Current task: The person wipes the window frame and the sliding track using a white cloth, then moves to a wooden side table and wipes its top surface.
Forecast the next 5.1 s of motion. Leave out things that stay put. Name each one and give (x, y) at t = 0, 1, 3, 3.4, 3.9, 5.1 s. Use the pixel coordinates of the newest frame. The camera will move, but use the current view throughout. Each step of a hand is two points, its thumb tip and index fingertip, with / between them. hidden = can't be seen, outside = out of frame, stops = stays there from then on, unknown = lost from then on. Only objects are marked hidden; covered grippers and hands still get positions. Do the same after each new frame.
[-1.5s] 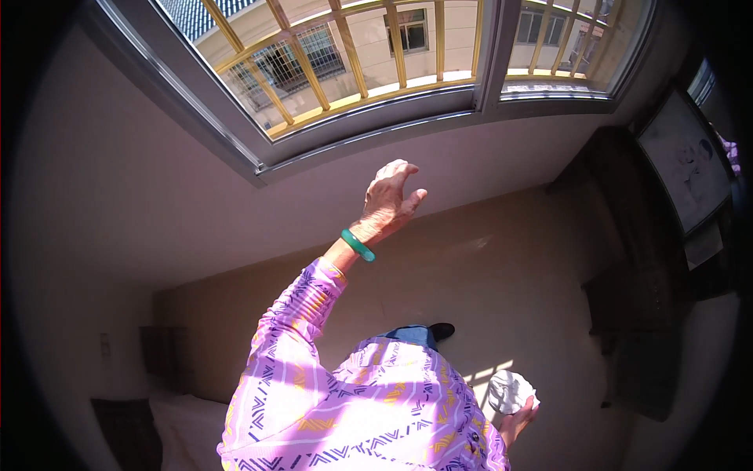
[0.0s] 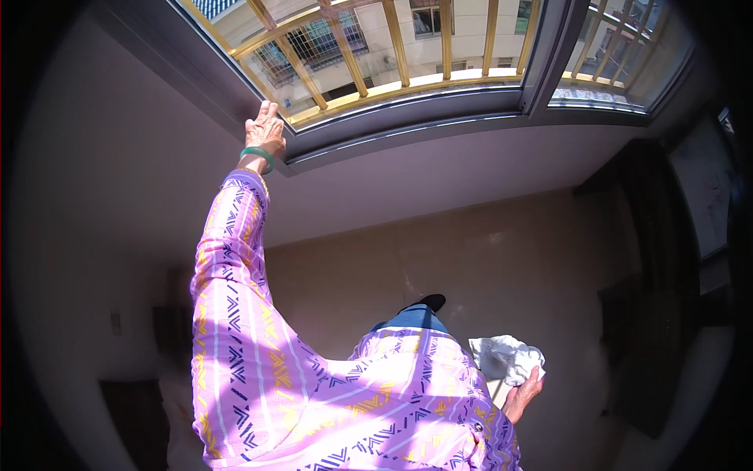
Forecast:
white cloth: (509, 359) (578, 378) hidden outside outside hidden
left hand: (280, 140)/(275, 129) (556, 359)/(558, 358) outside (607, 463)/(608, 462) outside unknown
right hand: (538, 374)/(536, 365) (601, 393)/(607, 377) outside outside outside unknown

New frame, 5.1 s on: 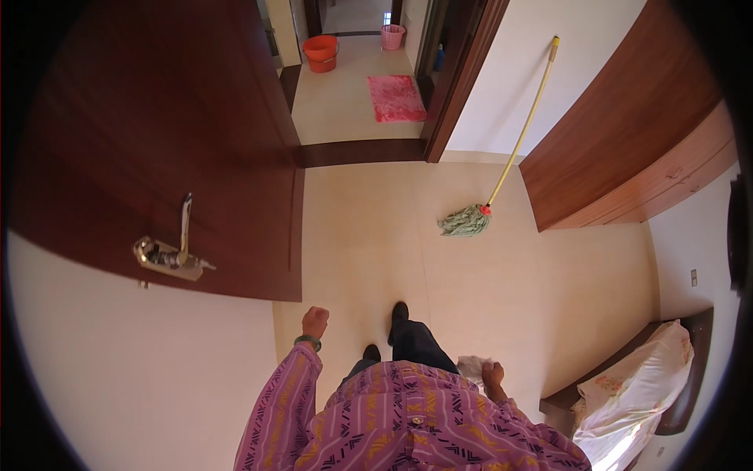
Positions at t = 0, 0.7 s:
white cloth: (472, 370) (423, 142)
left hand: (327, 310)/(326, 312) (326, 240)/(325, 246)
right hand: (486, 364)/(488, 368) (435, 143)/(439, 145)

